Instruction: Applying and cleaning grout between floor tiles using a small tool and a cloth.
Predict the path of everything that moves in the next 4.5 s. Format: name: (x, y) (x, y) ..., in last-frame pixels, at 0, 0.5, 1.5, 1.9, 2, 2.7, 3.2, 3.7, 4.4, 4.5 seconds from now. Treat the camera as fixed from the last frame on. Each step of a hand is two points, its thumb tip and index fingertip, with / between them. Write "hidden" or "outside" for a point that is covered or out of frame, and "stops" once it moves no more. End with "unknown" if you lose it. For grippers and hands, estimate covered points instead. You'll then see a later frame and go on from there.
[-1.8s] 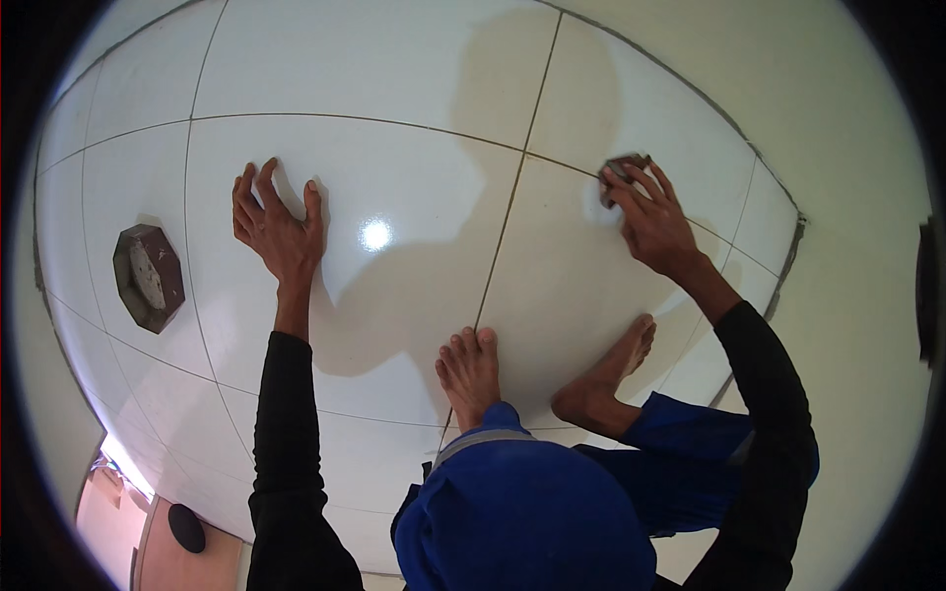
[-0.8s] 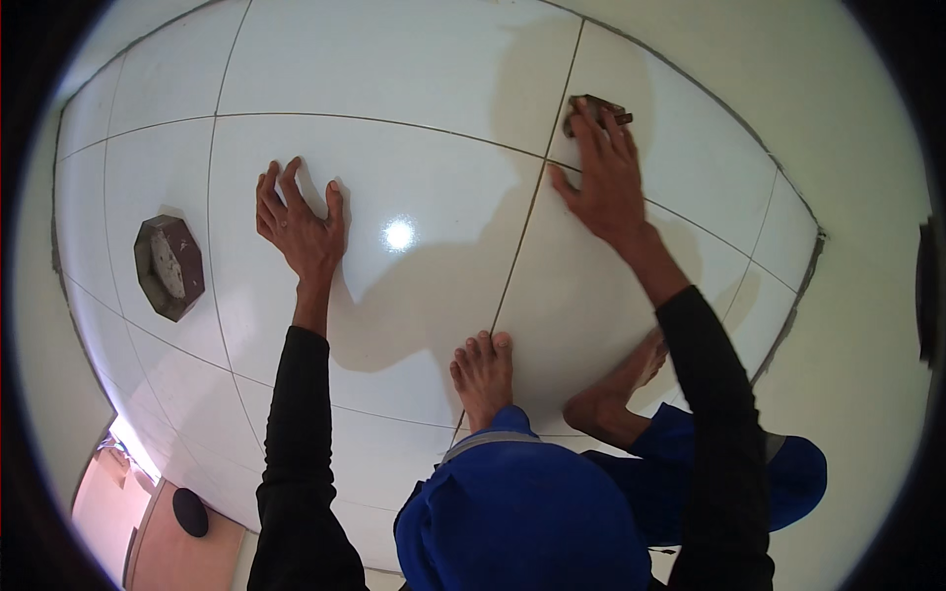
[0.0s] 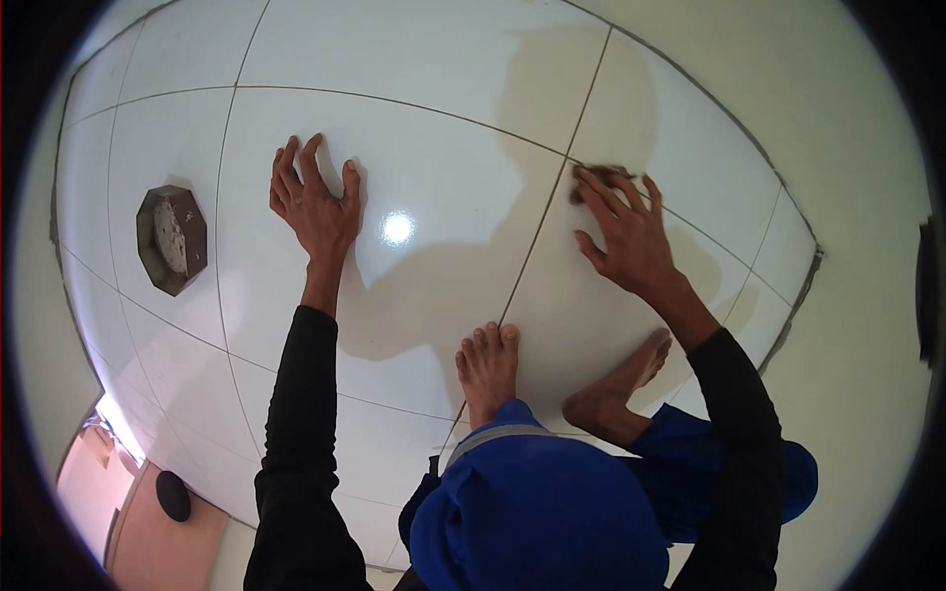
small dirty brown cloth: (599, 177) (583, 161) (557, 237) (612, 198) (591, 219) (674, 130) (711, 128) (705, 121) (766, 203) (724, 152)
left hand: (351, 162)/(320, 137) (350, 160)/(319, 134) (344, 159)/(315, 135) (346, 157)/(319, 131) (343, 158)/(316, 133) (342, 164)/(316, 137) (342, 166)/(315, 138) (332, 171)/(307, 142) (346, 164)/(317, 136) (331, 171)/(302, 145)
right hand: (579, 231)/(582, 183) (583, 218)/(570, 172) (502, 294)/(543, 230) (538, 261)/(590, 211) (529, 275)/(578, 222) (597, 156)/(649, 124) (647, 142)/(692, 121) (666, 133)/(699, 118) (727, 174)/(759, 181) (665, 140)/(706, 139)

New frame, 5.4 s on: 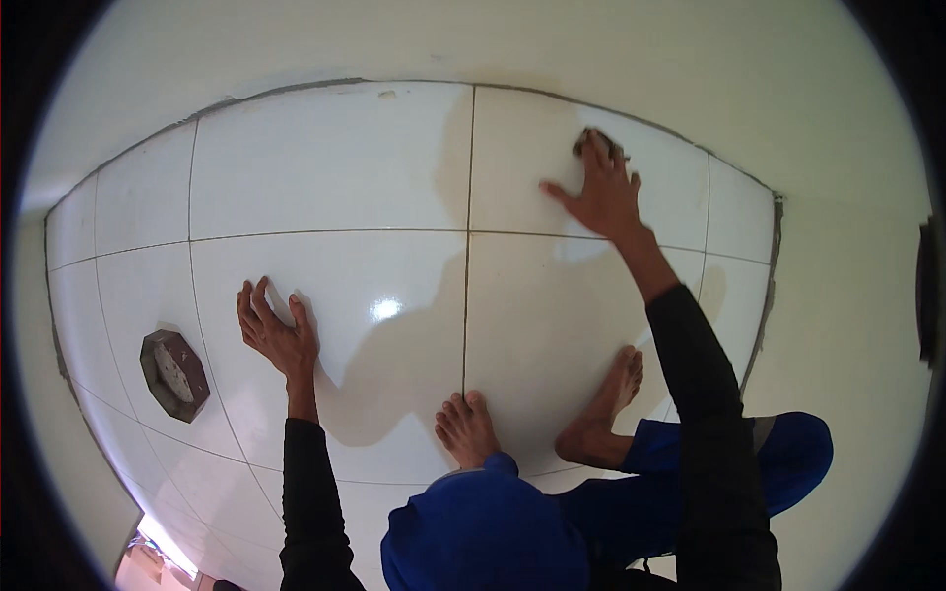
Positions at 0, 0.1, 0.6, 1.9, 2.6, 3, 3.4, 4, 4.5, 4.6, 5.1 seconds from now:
small dirty brown cloth: (599, 145) (594, 150) (591, 146) (610, 125) (602, 133) (429, 147) (714, 214) (703, 177) (696, 291) (705, 298) (753, 403)
right hand: (545, 190)/(590, 140) (545, 193)/(590, 139) (555, 195)/(588, 147) (567, 155)/(599, 126) (523, 159)/(568, 127) (401, 213)/(430, 148) (690, 206)/(711, 204) (658, 186)/(684, 174) (698, 298)/(704, 290) (711, 308)/(711, 299) (753, 408)/(752, 399)

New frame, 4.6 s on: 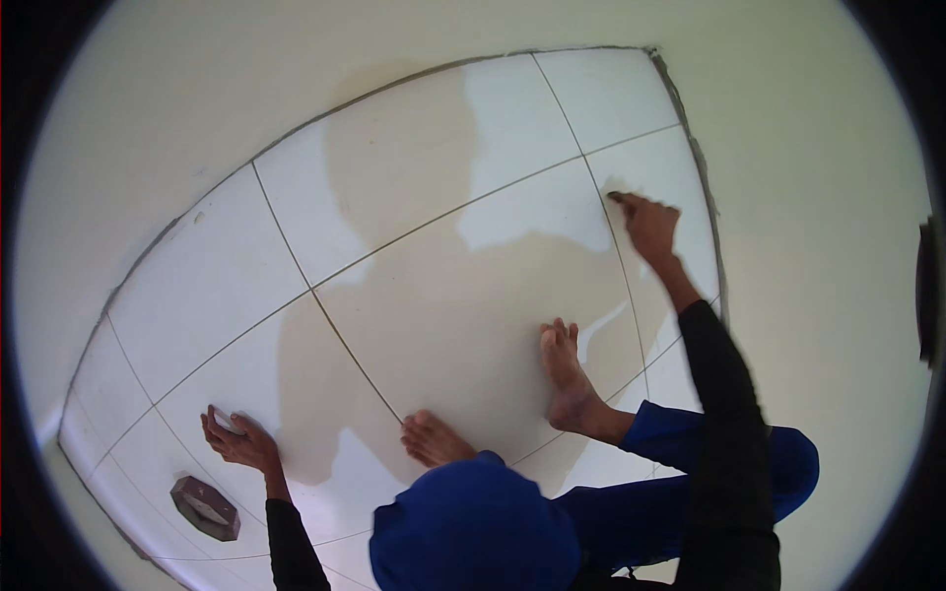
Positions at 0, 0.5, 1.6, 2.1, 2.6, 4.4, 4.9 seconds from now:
small dirty brown cloth: (618, 198) (728, 281) (689, 189) (697, 254) (675, 321) (702, 256) (703, 260)
left hand: (230, 413)/(208, 406) (220, 374)/(199, 362) (480, 144)/(483, 106) (477, 142)/(479, 105) (482, 120)/(468, 92) (479, 114)/(457, 93) (473, 110)/(451, 92)
right hand: (630, 205)/(626, 196) (731, 287)/(725, 277) (653, 166)/(682, 179) (669, 230)/(693, 236) (653, 323)/(667, 305) (699, 266)/(702, 256) (701, 270)/(703, 255)

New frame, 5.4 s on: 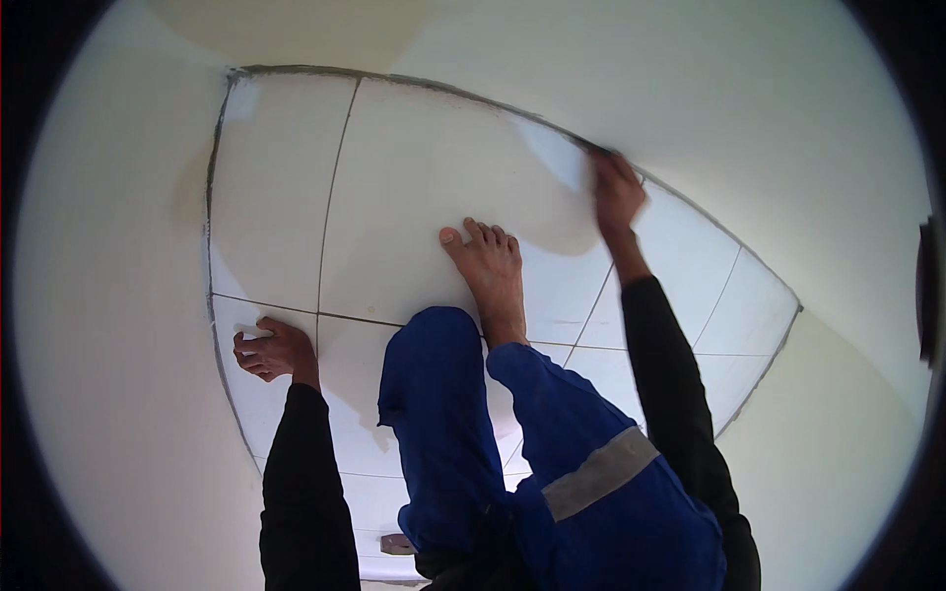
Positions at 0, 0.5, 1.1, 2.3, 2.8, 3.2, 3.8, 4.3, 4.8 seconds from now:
small dirty brown cloth: (599, 154) (501, 111) (452, 101) (445, 93) (433, 90) (446, 109) (364, 83) (379, 100) (386, 102)
right hand: (601, 166)/(593, 151) (519, 137)/(507, 119) (470, 162)/(468, 116) (449, 164)/(438, 103) (432, 156)/(431, 95) (439, 170)/(435, 110) (389, 156)/(379, 92) (392, 173)/(388, 105) (390, 173)/(388, 100)

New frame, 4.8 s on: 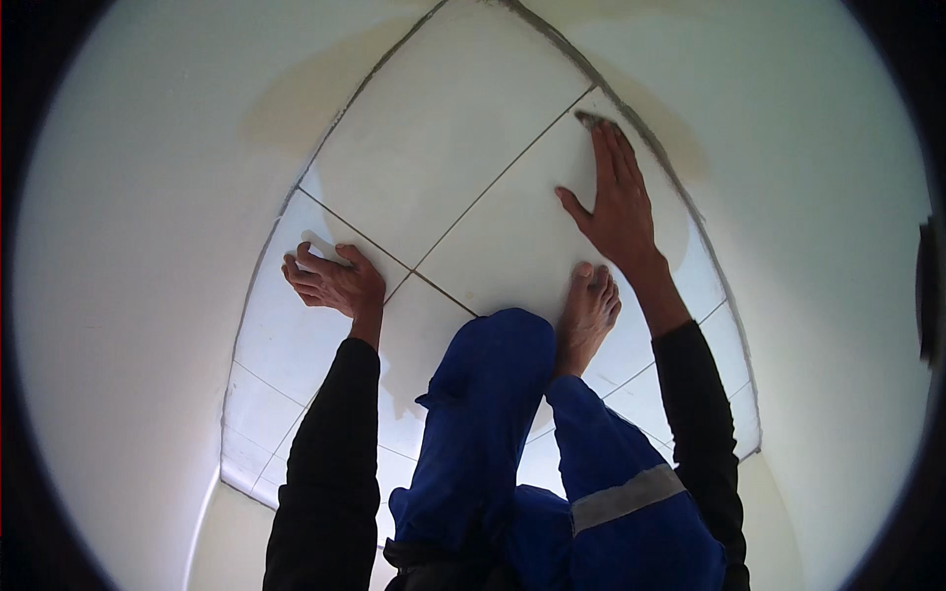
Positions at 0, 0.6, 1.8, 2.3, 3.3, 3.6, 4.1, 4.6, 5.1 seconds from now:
small dirty brown cloth: (593, 120) (584, 86) (490, 21) (507, 30) (578, 119) (587, 110) (592, 127) (592, 92) (641, 166)
right hand: (555, 181)/(596, 120) (551, 160)/(591, 99) (459, 105)/(489, 35) (491, 109)/(521, 42) (544, 191)/(577, 125) (544, 185)/(586, 121) (550, 190)/(595, 127) (553, 162)/(596, 104) (605, 220)/(637, 167)

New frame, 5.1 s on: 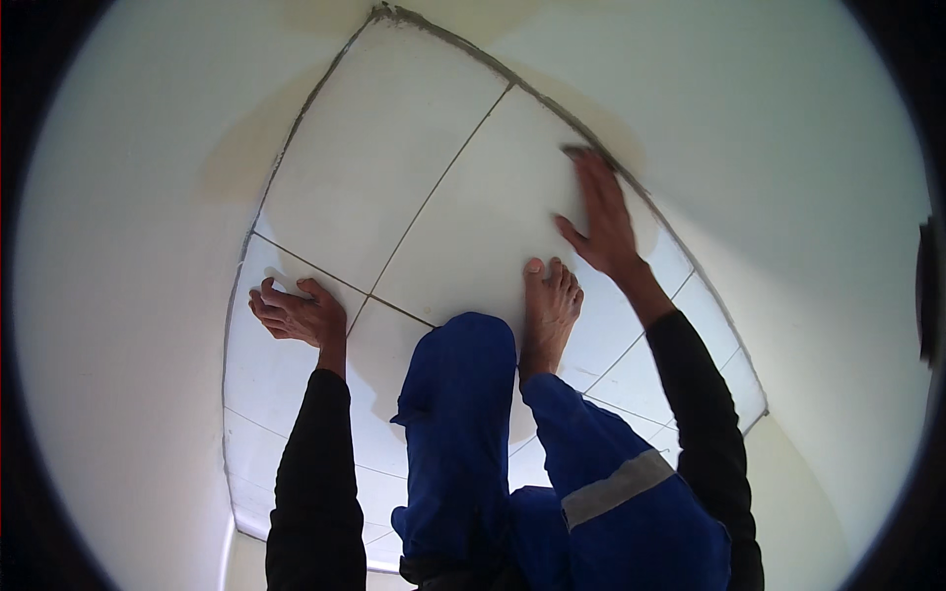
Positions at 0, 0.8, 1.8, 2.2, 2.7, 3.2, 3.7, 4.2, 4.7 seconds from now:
small dirty brown cloth: (582, 152) (513, 88) (625, 224) (693, 269) (702, 288) (688, 275) (687, 279) (683, 276) (693, 275)
right hand: (556, 212)/(578, 154) (490, 158)/(516, 100) (591, 264)/(632, 230) (659, 281)/(686, 267) (682, 297)/(698, 283) (677, 287)/(684, 276) (679, 287)/(690, 271) (680, 282)/(687, 269) (677, 276)/(680, 271)

